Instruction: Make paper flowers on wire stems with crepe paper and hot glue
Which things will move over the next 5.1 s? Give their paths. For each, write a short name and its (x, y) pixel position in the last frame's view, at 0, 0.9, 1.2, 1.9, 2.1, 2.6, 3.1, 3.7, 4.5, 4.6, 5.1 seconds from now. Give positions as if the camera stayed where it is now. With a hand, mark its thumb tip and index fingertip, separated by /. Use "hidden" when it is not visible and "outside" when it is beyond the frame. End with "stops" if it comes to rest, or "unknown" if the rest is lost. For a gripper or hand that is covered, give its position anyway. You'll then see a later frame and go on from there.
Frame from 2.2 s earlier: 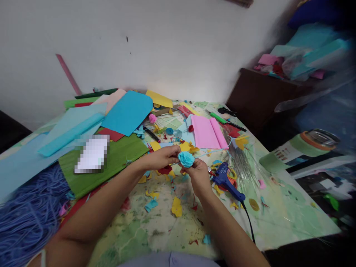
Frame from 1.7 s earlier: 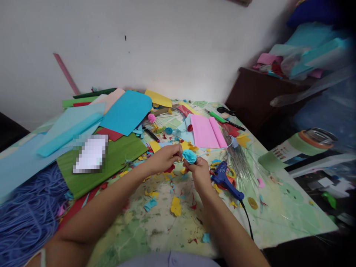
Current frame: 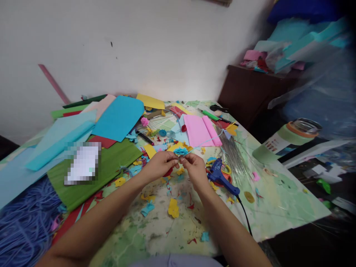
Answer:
wire stem with colorful paper flowers: (182, 152) (182, 152) (180, 150) (179, 147) (178, 146) (179, 145) (181, 147) (179, 155) (179, 152) (177, 154) (172, 147)
left hand: (177, 161)/(179, 167) (172, 162)/(174, 166) (175, 159)/(175, 166) (176, 155)/(173, 160) (175, 156)/(173, 159) (175, 162)/(176, 156) (182, 159)/(180, 160) (175, 161)/(177, 160) (175, 160)/(176, 163) (176, 159)/(175, 162) (177, 156)/(177, 157)
right hand: (181, 159)/(181, 162) (175, 163)/(171, 163) (181, 162)/(174, 164) (181, 160)/(175, 159) (181, 161)/(175, 160) (191, 152)/(186, 155) (182, 155)/(182, 156) (181, 157)/(181, 158) (183, 156)/(182, 160) (182, 157)/(181, 159) (181, 154)/(177, 159)

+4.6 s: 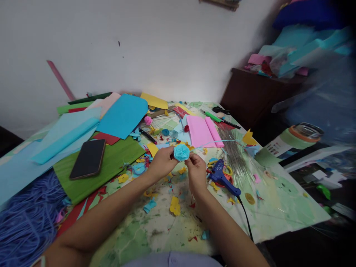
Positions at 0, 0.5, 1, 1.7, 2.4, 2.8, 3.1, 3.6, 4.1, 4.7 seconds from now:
wire stem with colorful paper flowers: (181, 153) (176, 146) (183, 153) (182, 153) (183, 154) (186, 160) (181, 151) (178, 148) (174, 145) (184, 157)
left hand: (179, 158)/(178, 161) (181, 155)/(181, 156) (180, 159)/(181, 159) (183, 162)/(185, 157) (181, 162)/(185, 159) (178, 163)/(179, 166) (181, 159)/(184, 156) (182, 157)/(181, 152) (181, 153)/(177, 150) (189, 167)/(188, 163)
right hand: (185, 156)/(184, 158) (185, 153)/(181, 158) (184, 156)/(183, 157) (185, 155)/(184, 158) (192, 149)/(190, 145) (190, 147)/(189, 146) (191, 146)/(188, 147) (192, 154)/(187, 155) (190, 158)/(185, 161) (185, 154)/(183, 158)

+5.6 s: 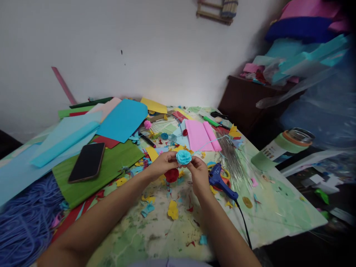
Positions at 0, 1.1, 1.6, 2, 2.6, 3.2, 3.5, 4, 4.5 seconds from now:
wire stem with colorful paper flowers: (184, 157) (183, 162) (187, 161) (184, 162) (184, 160) (180, 155) (178, 154) (182, 160) (177, 151)
left hand: (184, 166)/(185, 161) (179, 163)/(180, 160) (181, 164)/(180, 166) (177, 162)/(179, 163) (181, 165)/(176, 167) (175, 161)/(175, 165) (174, 158)/(174, 162) (177, 162)/(177, 164) (176, 158)/(174, 163)
right hand: (186, 161)/(186, 163) (183, 164)/(183, 166) (186, 165)/(184, 163) (184, 165)/(185, 167) (185, 162)/(186, 165) (183, 161)/(181, 164) (195, 158)/(191, 154) (190, 152)/(188, 154) (193, 156)/(187, 155)

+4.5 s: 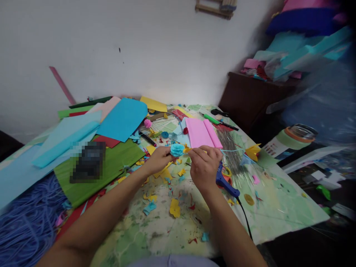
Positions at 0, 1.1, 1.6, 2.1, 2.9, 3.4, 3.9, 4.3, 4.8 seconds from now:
wire stem with colorful paper flowers: (177, 150) (166, 137) (179, 150) (180, 154) (178, 161) (165, 171) (151, 159) (151, 159) (147, 157)
blue hot glue gun: (224, 182) (224, 182) (224, 182) (224, 182) (224, 182) (224, 182) (218, 175) (220, 174) (245, 172)
left hand: (177, 156)/(175, 162) (170, 145)/(168, 149) (181, 158)/(180, 162) (180, 161)/(178, 164) (176, 157)/(178, 156) (180, 153)/(182, 151) (166, 138)/(166, 137) (165, 136)/(163, 135) (163, 135)/(162, 135)
right hand: (194, 155)/(188, 153) (193, 157)/(188, 157) (188, 153)/(186, 157) (188, 154)/(186, 158) (185, 157)/(186, 164) (172, 162)/(173, 168) (215, 182)/(223, 172) (221, 183)/(226, 175) (246, 178)/(252, 175)

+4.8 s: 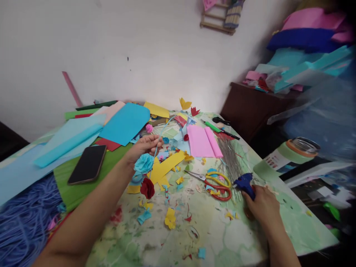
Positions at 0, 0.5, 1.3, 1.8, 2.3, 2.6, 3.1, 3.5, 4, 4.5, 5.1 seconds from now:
wire stem with colorful paper flowers: (145, 163) (146, 161) (143, 157) (149, 161) (152, 163) (153, 164) (155, 166) (156, 166) (154, 164) (164, 171) (170, 172)
scissors with red and yellow handles: (211, 183) (208, 181) (211, 180) (185, 198) (179, 193) (179, 192) (178, 195) (178, 195) (196, 189) (202, 172) (211, 184)
left hand: (162, 142)/(161, 141) (160, 140)/(161, 139) (157, 136)/(155, 135) (162, 140)/(159, 137) (164, 143)/(162, 141) (165, 144)/(164, 142) (167, 145)/(165, 143) (167, 146)/(166, 143) (166, 144)/(163, 142) (171, 148)/(168, 146) (177, 154)/(179, 152)
right hand: (246, 190)/(252, 187) (218, 188)/(215, 181) (213, 189)/(212, 171) (179, 208)/(179, 188) (174, 205)/(174, 184) (172, 206)/(173, 185) (170, 207)/(171, 187) (168, 207)/(168, 195) (192, 195)/(192, 180) (201, 175)/(196, 175) (175, 177)/(174, 184)

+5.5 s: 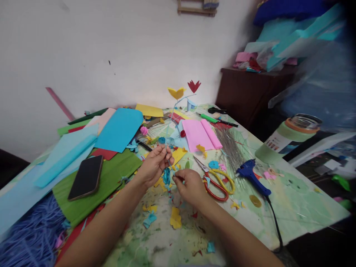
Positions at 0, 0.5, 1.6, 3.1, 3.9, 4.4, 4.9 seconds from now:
wire stem with colorful paper flowers: (167, 175) (164, 175) (182, 153) (174, 161) (175, 158) stops
left hand: (169, 150)/(169, 152) (171, 152)/(173, 155) (170, 166)/(177, 158) (179, 170)/(174, 173) (181, 166)/(179, 174) (183, 167)/(177, 174) (185, 169)/(183, 168)
right hand: (175, 178)/(174, 185) (172, 177)/(173, 186) (189, 154)/(189, 160) (180, 166)/(179, 171) (184, 162)/(181, 167) (183, 163)/(183, 168) (190, 152)/(193, 160)

